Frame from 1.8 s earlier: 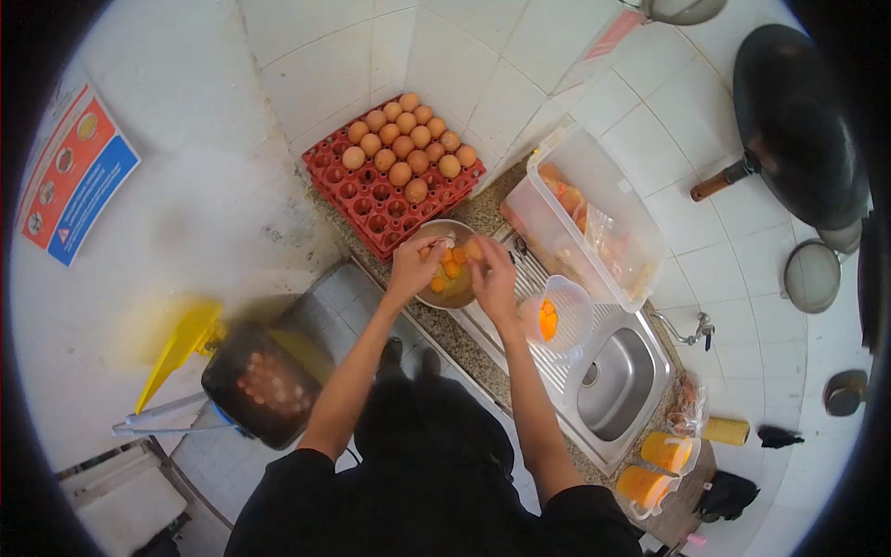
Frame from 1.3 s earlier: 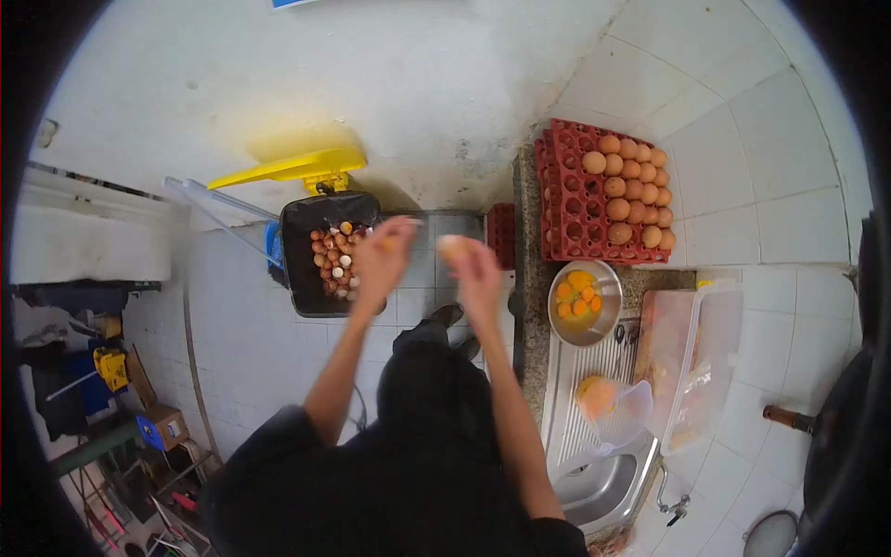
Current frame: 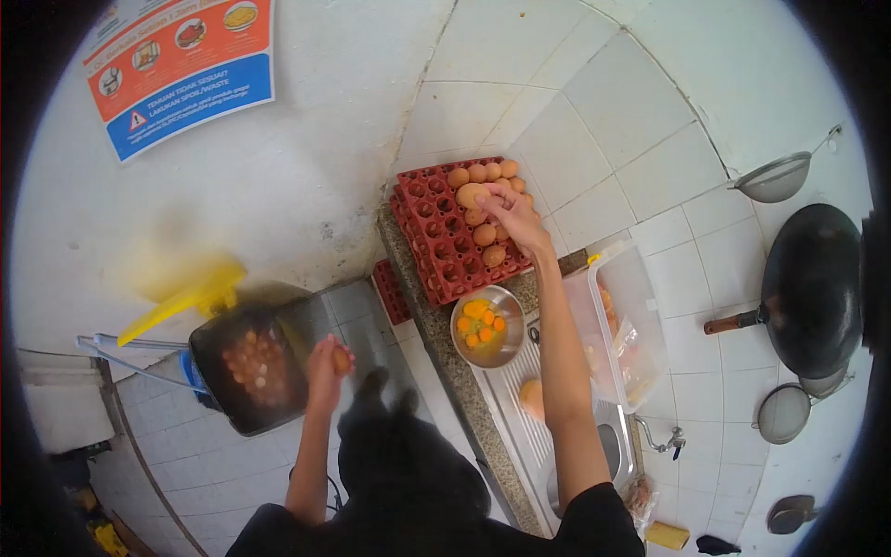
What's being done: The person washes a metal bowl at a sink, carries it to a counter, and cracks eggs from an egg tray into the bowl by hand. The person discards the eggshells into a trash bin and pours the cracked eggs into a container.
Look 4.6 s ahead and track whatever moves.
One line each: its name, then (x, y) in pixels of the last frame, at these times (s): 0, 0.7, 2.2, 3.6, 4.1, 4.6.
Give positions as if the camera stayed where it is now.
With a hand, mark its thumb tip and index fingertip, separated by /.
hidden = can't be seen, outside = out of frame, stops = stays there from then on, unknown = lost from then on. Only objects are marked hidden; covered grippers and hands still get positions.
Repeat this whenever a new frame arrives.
brown egg: (341, 359) (359, 361) (497, 320) (493, 324) hidden hidden
brown egg: hidden (539, 238) (509, 328) (498, 315) hidden hidden
brown egg: (458, 177) (458, 177) (458, 177) (458, 177) (458, 177) (490, 225)
left hand: (328, 336)/(339, 343) (350, 340)/(359, 344) (514, 322)/(513, 316) (514, 325)/(513, 308) (316, 314)/(319, 307) (271, 370)/(272, 368)
right hand: (475, 201)/(478, 190) (536, 242)/(544, 227) (530, 330)/(522, 323) (517, 325)/(529, 302) (506, 260)/(506, 248) (452, 174)/(458, 169)

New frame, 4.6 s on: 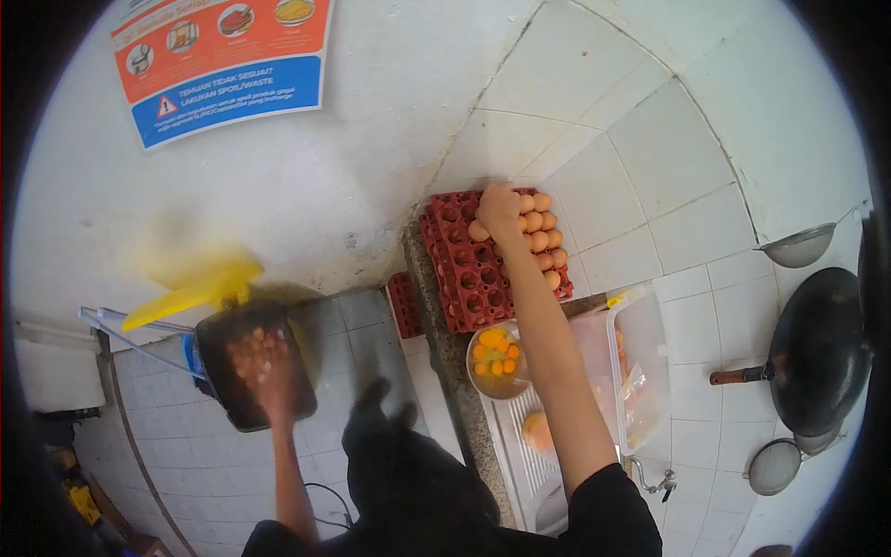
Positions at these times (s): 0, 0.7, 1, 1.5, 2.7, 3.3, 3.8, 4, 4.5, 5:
brown egg: hidden (513, 351) hidden hidden hidden (367, 354) (509, 350) (515, 359) (507, 351) (505, 348)
brown egg: (520, 262) (557, 349) (534, 366) (521, 360) hidden hidden hidden hidden hidden hidden
brown egg: (524, 243) (524, 243) (524, 243) (524, 243) (524, 243) (527, 237) (557, 354) (541, 360) (544, 364) (528, 368)
left hand: (278, 374)/(279, 371) (511, 328)/(524, 333) (526, 353)/(530, 351) (523, 361)/(527, 350) (241, 347)/(229, 344) (351, 333)/(367, 339) (506, 327)/(518, 337) (518, 334)/(526, 343) (509, 330)/(517, 338) (523, 353)/(523, 346)
right hand: (487, 202)/(493, 198) (545, 352)/(561, 342) (547, 367)/(540, 359) (525, 365)/(523, 352) (537, 256)/(541, 249) (535, 239)/(539, 231) (556, 361)/(568, 351) (550, 363)/(545, 354) (544, 359)/(548, 352) (540, 361)/(531, 356)

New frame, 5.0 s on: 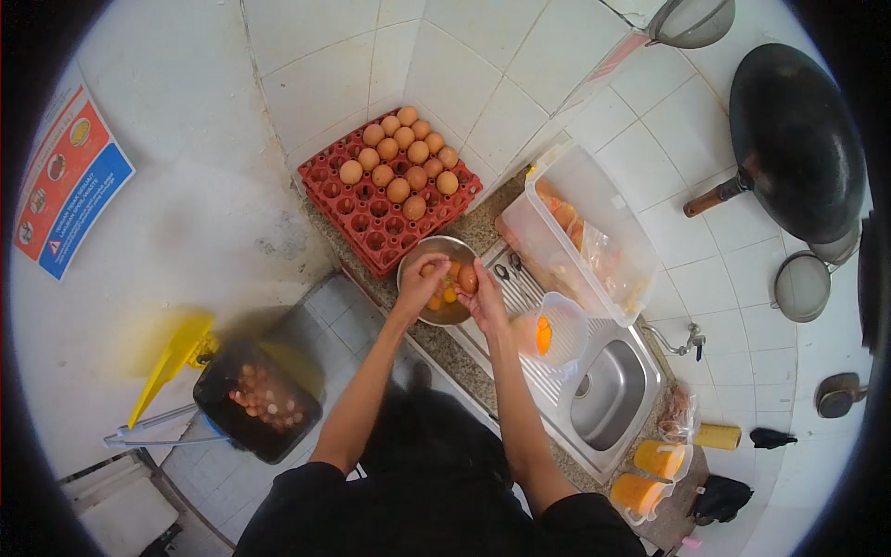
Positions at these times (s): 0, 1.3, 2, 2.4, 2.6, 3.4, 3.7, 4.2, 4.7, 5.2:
metal bowl: (440, 280) (440, 280) (442, 281) (448, 286) (467, 295) (616, 342) (619, 336) (629, 352) (452, 291) (432, 290)
brown egg: (427, 270) (434, 267) (396, 306) hidden hidden hidden hidden hidden hidden hidden
brown egg: (468, 278) (463, 262) (402, 279) hidden hidden hidden hidden hidden hidden hidden
left hand: (446, 266)/(447, 259) (456, 265)/(452, 248) (385, 278)/(408, 273) (233, 388)/(234, 384) (231, 430)/(233, 436) (312, 364)/(308, 362) (299, 364)/(295, 359) (317, 342)/(310, 338) (420, 176)/(412, 160) (395, 198)/(403, 179)
right hand: (474, 266)/(464, 266) (470, 271)/(487, 257) (459, 301)/(469, 294) (461, 320)/(461, 309) (482, 332)/(478, 322) (616, 383)/(631, 370) (614, 381)/(646, 366) (599, 385)/(613, 378) (460, 325)/(459, 318) (484, 315)/(507, 299)

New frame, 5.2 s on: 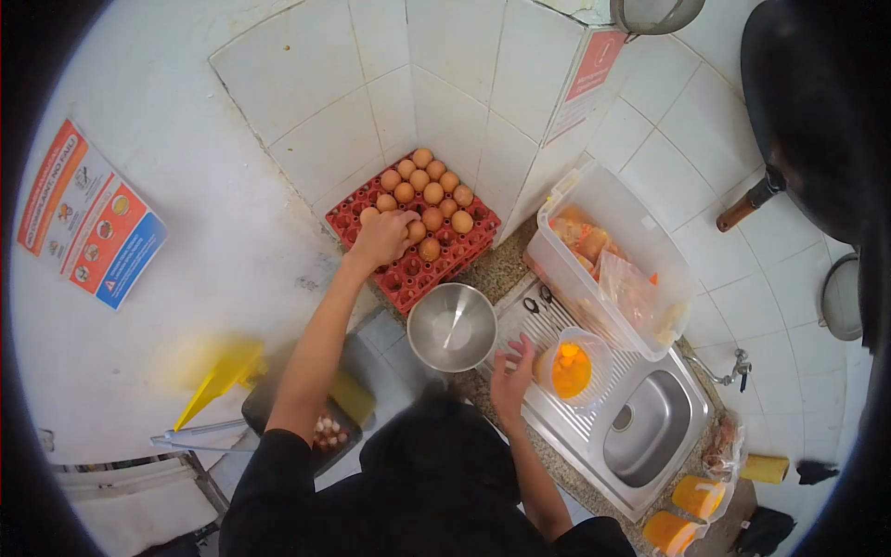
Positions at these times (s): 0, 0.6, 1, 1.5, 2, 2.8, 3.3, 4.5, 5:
brown egg: hidden hidden hidden (401, 263) (444, 307) hidden hidden hidden hidden
brown egg: (415, 230) (415, 233) (417, 237) (434, 263) (464, 300) (463, 309) (459, 307) hidden hidden
brown egg: (429, 248) (429, 248) (429, 248) (429, 248) (429, 248) (429, 248) (429, 248) (415, 204) (416, 206)
left hand: (406, 242)/(412, 223) (411, 240)/(414, 220) (413, 245)/(418, 224) (422, 256)/(415, 238) (428, 279)/(452, 290) (453, 310)/(456, 296) (452, 312)/(450, 298) (295, 448)/(300, 452) (284, 430)/(292, 427)
right hand: (496, 352)/(521, 335) (440, 286)/(445, 272) (446, 308)/(450, 295) (431, 289)/(449, 266) (455, 302)/(473, 284) (467, 314)/(467, 300) (470, 319)/(473, 293) (408, 207)/(411, 190) (394, 182)/(392, 170)

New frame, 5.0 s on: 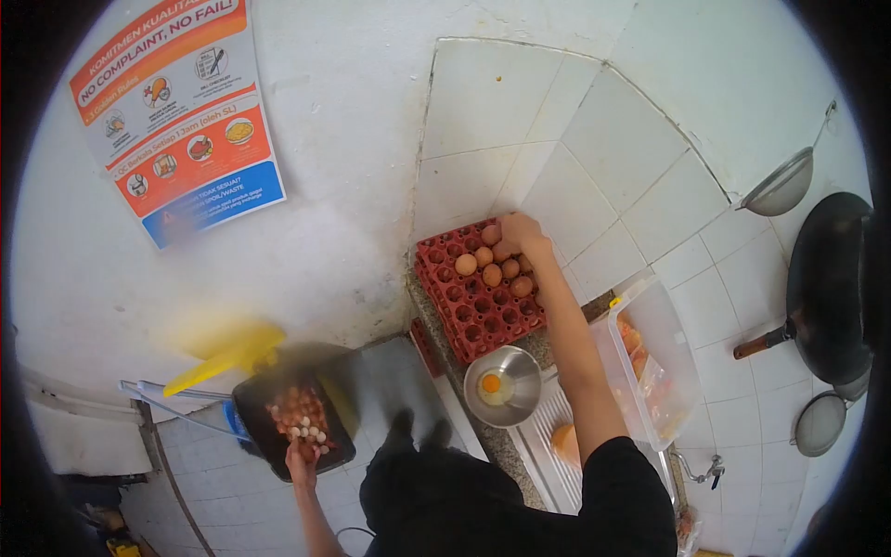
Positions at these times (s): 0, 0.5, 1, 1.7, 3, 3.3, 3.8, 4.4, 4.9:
brown egg: hidden (391, 396) (478, 376) (505, 377) hidden hidden (515, 369) hidden hidden
brown egg: (501, 251) (513, 250) (527, 250) (539, 378) (515, 386) (526, 384) hidden hidden hidden
left hand: (294, 437)/(301, 435) (388, 376)/(394, 377) (475, 352)/(487, 359) (506, 354)/(514, 365) (509, 382)/(519, 368) (513, 383)/(526, 369) (520, 346)/(526, 353) (293, 360)/(302, 358) (318, 390)/(321, 389)
right hand: (497, 239)/(497, 227) (501, 251)/(500, 239) (529, 258)/(529, 243) (545, 377)/(544, 368) (519, 385)/(513, 376) (523, 388)/(534, 375) (516, 382)/(532, 364) (549, 281)/(551, 271) (534, 291)/(524, 275)

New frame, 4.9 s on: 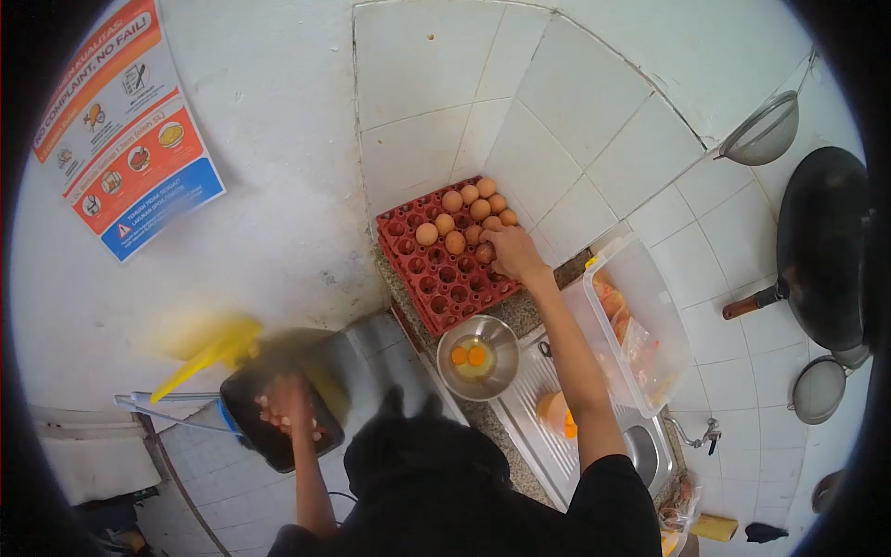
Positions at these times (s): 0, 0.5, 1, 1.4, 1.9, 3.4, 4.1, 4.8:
brown egg: hidden (478, 324) (477, 341) (477, 352) hidden hidden (389, 374) (477, 347)
brown egg: (486, 252) (489, 286) (492, 321) (493, 348) (486, 344) hidden hidden hidden
brown egg: (503, 244) (503, 244) (503, 244) (503, 244) (503, 244) (503, 244) (509, 271) (495, 345)
left hand: (295, 378)/(299, 375) (457, 306)/(478, 310) (471, 323)/(483, 334) (476, 329)/(481, 335) (493, 344)/(494, 334) (316, 329)/(319, 324) (370, 355)/(390, 358) (495, 347)/(497, 334)
right hand: (499, 256)/(487, 241) (482, 336)/(497, 316) (496, 344)/(502, 334) (498, 344)/(504, 334) (504, 343)/(497, 334) (502, 253)/(512, 238) (501, 281)/(511, 268) (511, 345)/(499, 340)

